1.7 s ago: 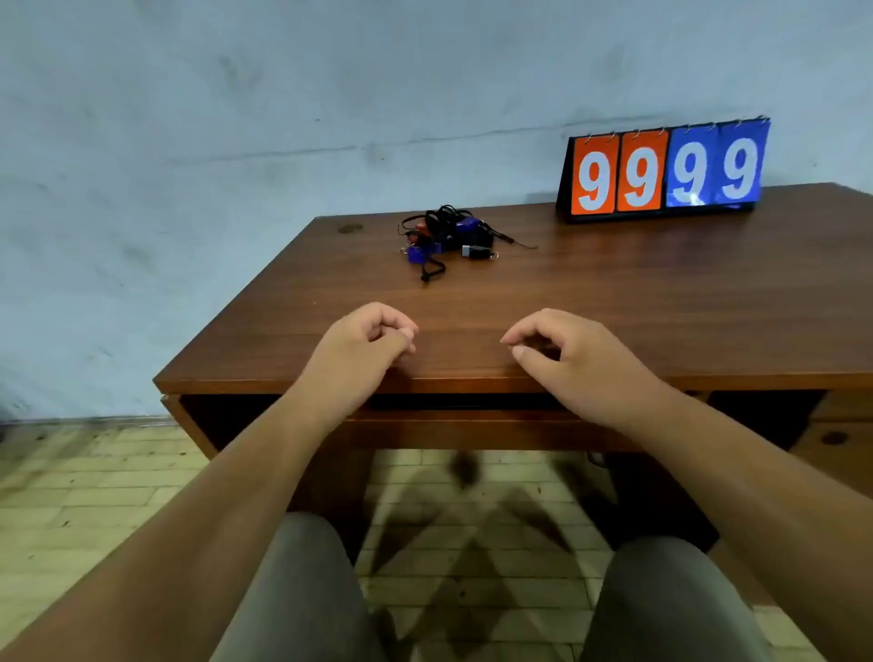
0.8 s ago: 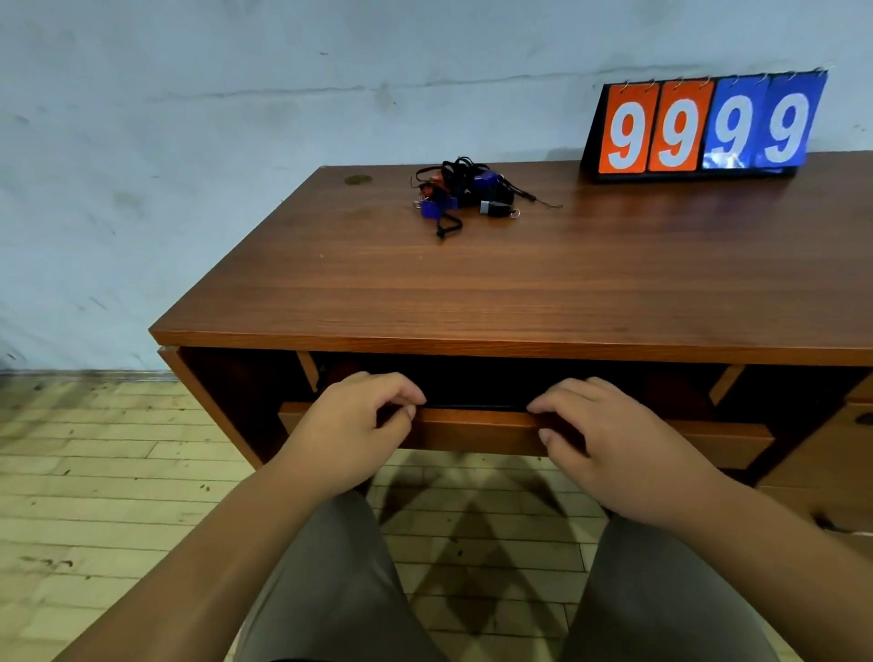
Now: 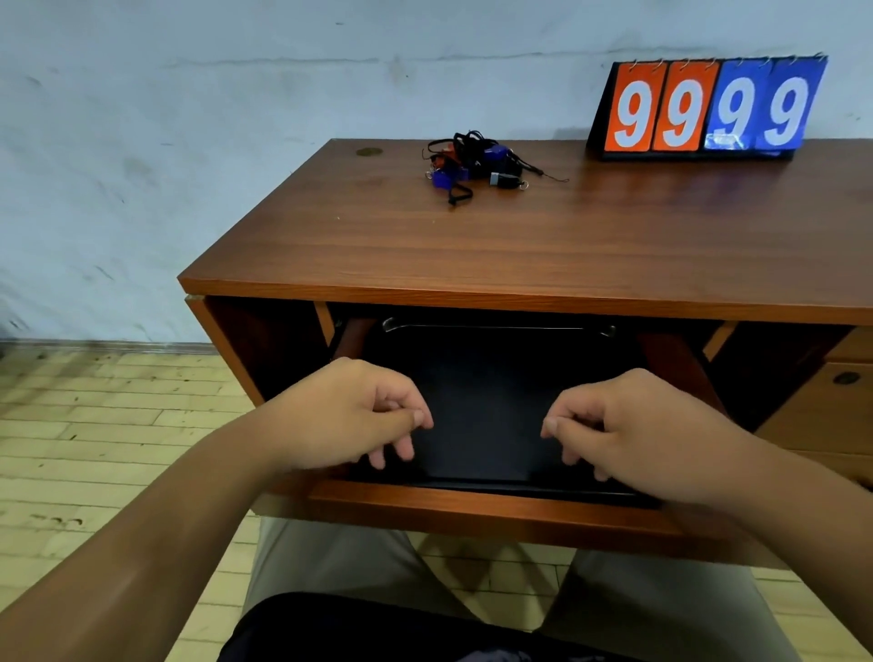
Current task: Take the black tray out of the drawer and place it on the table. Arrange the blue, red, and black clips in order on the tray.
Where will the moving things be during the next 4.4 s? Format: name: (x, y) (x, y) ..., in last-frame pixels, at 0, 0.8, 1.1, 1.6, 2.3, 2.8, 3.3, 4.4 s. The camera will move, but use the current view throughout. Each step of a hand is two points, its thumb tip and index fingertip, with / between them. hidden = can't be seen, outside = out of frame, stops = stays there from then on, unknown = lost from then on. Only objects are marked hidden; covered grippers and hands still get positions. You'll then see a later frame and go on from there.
black plastic tray: (491, 407) (499, 411) (500, 409) (493, 377) (493, 267) (488, 241) (489, 243) (481, 246)
left hand: (419, 409)/(432, 422) (365, 368)/(350, 357) (342, 361)/(338, 375) (299, 302)/(296, 325) (353, 237)/(347, 248) (366, 216)/(369, 216) (369, 210)/(367, 216) (427, 178)/(454, 170)
right hand: (551, 419)/(548, 442) (656, 384)/(652, 383) (672, 374)/(668, 376) (677, 354)/(687, 369) (642, 248)/(632, 263) (614, 222)/(610, 240) (612, 217)/(605, 223) (504, 176)/(504, 168)

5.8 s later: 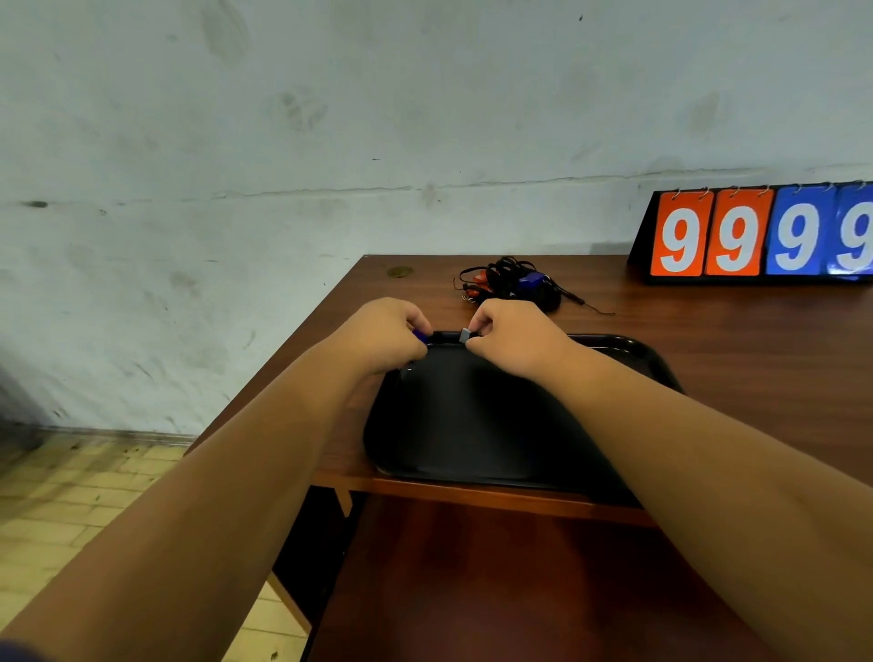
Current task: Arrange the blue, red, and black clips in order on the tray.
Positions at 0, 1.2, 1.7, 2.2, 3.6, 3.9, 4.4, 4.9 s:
blue whistle-shaped clip: (421, 337) (414, 353) stops
black whistle-shaped clip: (468, 336) (438, 350) (431, 351) stops
blue whistle-shaped clip: (532, 283) (532, 283) (532, 283) (532, 283) (532, 280) (532, 268) (458, 342) (446, 353)
left hand: (416, 353)/(431, 335) (412, 366)/(408, 334) (411, 365)/(408, 336) (432, 309)/(444, 305) (516, 278)/(524, 272) (514, 262)/(518, 255) (429, 307)/(437, 307) (403, 316)/(415, 321)
right hand: (471, 339)/(472, 331) (439, 367)/(441, 341) (437, 366)/(438, 350) (514, 313)/(503, 318) (545, 279)/(542, 277) (548, 270)/(546, 268) (476, 346)/(479, 357) (442, 368)/(460, 373)

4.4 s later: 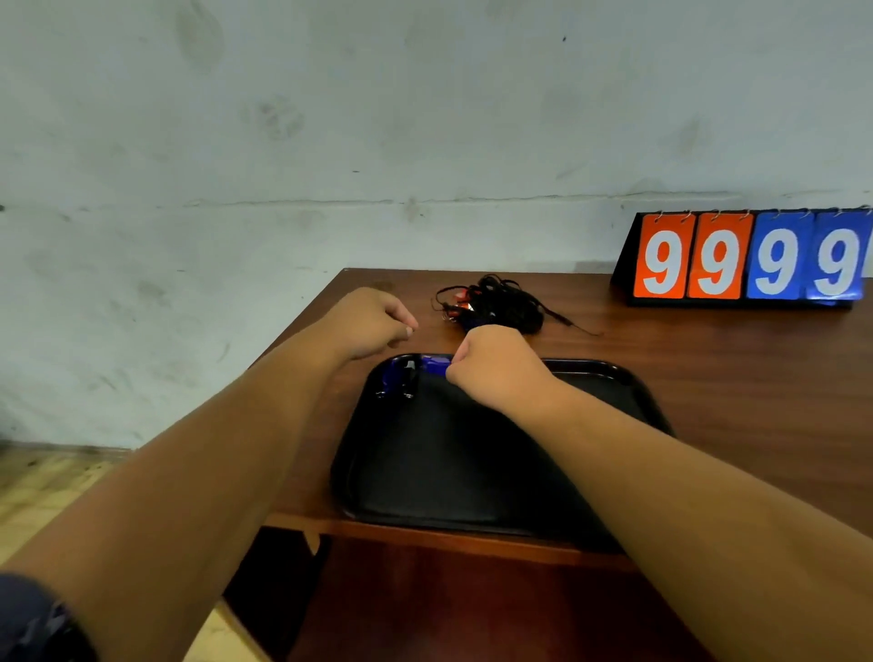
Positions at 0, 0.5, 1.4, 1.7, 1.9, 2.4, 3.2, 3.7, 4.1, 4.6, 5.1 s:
blue whistle-shaped clip: (436, 366) (425, 378) stops
blue whistle-shaped clip: hidden hidden hidden hidden hidden hidden (489, 338) (489, 338) (489, 338) (478, 311) (465, 282)
red whistle-shaped clip: hidden hidden (454, 305) (454, 305) (454, 305) (456, 310) (444, 296) (477, 308) (530, 320) (543, 319) (541, 301)
left hand: (407, 329)/(415, 329) (380, 338)/(392, 343) (431, 320)/(433, 324) (428, 315)/(450, 297) (435, 314)/(455, 290) (447, 313)/(447, 311) (424, 304)/(428, 303) (465, 315)/(467, 317) (484, 308)/(486, 317) (493, 325)/(476, 318) (456, 264)/(463, 265)
right hand: (455, 371)/(458, 382) (419, 394)/(438, 400) (495, 308)/(481, 320) (475, 312)/(455, 305) (479, 310)/(462, 294) (483, 316)/(472, 304) (509, 321)/(478, 328) (490, 293)/(485, 295) (537, 309)/(536, 298) (536, 312)/(538, 304) (527, 293)/(535, 285)

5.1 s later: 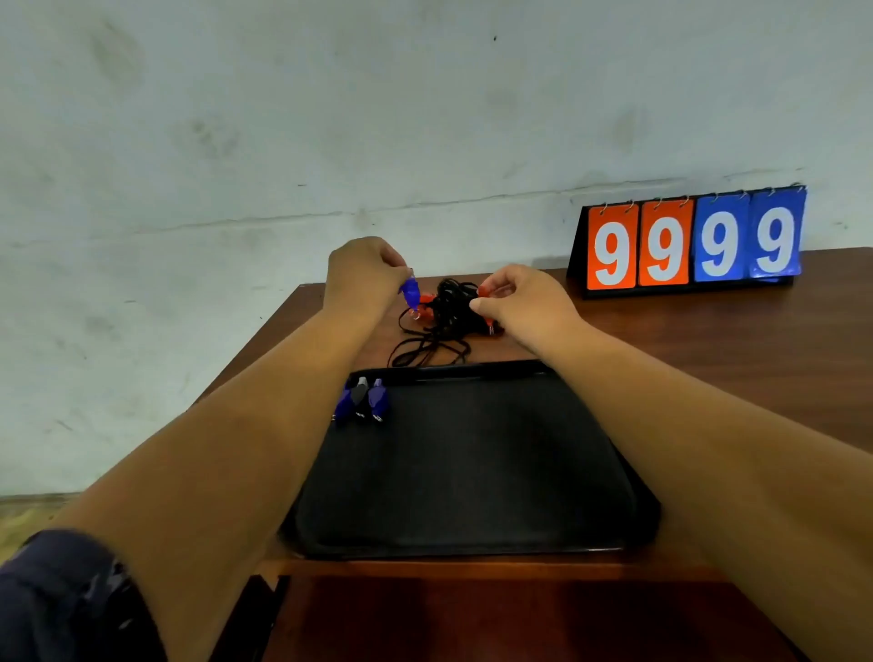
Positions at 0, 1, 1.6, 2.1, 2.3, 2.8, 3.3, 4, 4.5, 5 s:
blue whistle-shaped clip: (411, 292) (401, 398) (400, 394) (402, 394) (403, 397) stops
red whistle-shaped clip: (487, 306) (427, 399) (420, 395) stops
left hand: (401, 274)/(408, 275) (402, 379)/(391, 385) (406, 409)/(402, 381) (405, 408)/(400, 387) (394, 399)/(399, 385) (406, 398)/(401, 385) (381, 348)/(394, 352) (392, 302)/(401, 306) (408, 325)/(414, 303) (418, 319)/(416, 306)
right hand: (473, 298)/(481, 289) (406, 379)/(421, 388) (424, 387)/(418, 372) (421, 392)/(414, 377) (416, 390)/(411, 376) (415, 393)/(410, 377) (445, 345)/(436, 351) (453, 273)/(437, 280) (428, 294)/(413, 288) (438, 302)/(429, 303)

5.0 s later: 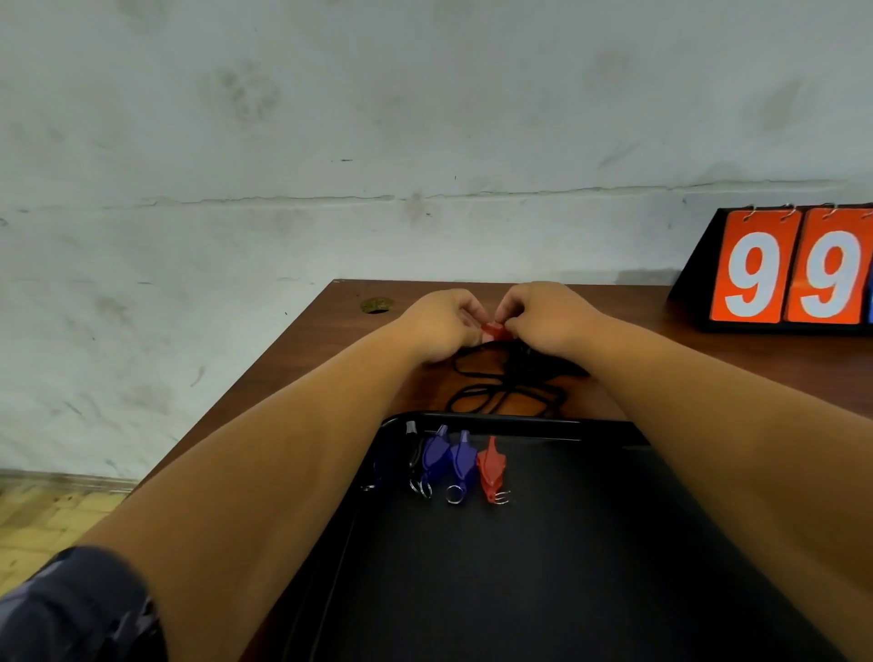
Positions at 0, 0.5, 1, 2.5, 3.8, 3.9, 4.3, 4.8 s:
red whistle-shaped clip: (488, 333) (484, 336) (468, 320) (539, 434) (520, 477) stops
red whistle-shaped clip: (501, 330) (496, 331) (545, 289) (577, 469) (545, 471) stops
left hand: (482, 341)/(480, 323) (474, 341)/(488, 325) (465, 327)/(467, 316) (541, 442)/(549, 413) (461, 458)/(520, 452) (463, 452)/(527, 454) (508, 476)/(525, 453) (531, 489)/(529, 451)
right hand: (511, 322)/(499, 321) (496, 343)/(509, 332) (542, 295)/(550, 277) (576, 466)/(579, 463) (555, 456)/(552, 462) (550, 457)/(544, 458) (559, 459)/(567, 459) (552, 464)/(562, 461)

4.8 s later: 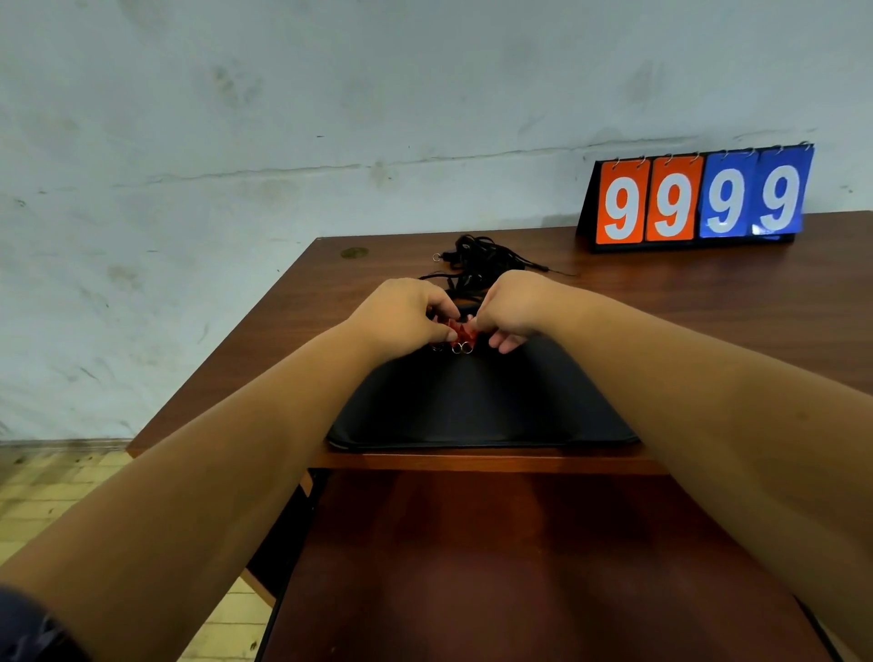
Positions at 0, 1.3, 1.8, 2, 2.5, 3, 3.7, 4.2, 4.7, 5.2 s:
black whistle-shaped clip: hidden hidden hidden hidden hidden (453, 255) (452, 240) (488, 289) (491, 297) (499, 322)
black whistle-shaped clip: hidden (476, 270) (474, 267) (485, 244) (513, 237) (502, 250) (527, 232) (532, 286) (529, 307) (517, 327)
left hand: (455, 332)/(455, 315) (450, 283)/(454, 283) (450, 288)/(463, 283) (451, 288)/(465, 278) (434, 254)/(449, 258) (449, 259)/(455, 247) (461, 246)/(460, 224) (487, 296)/(504, 267) (495, 310)/(504, 277) (509, 340)/(504, 311)
right hand: (471, 324)/(480, 327) (484, 280)/(470, 268) (475, 272)/(470, 265) (483, 242)/(484, 242) (519, 216)/(519, 218) (501, 248)/(504, 250) (519, 219)/(525, 223) (527, 295)/(518, 278) (525, 306)/(530, 306) (511, 323)/(524, 330)

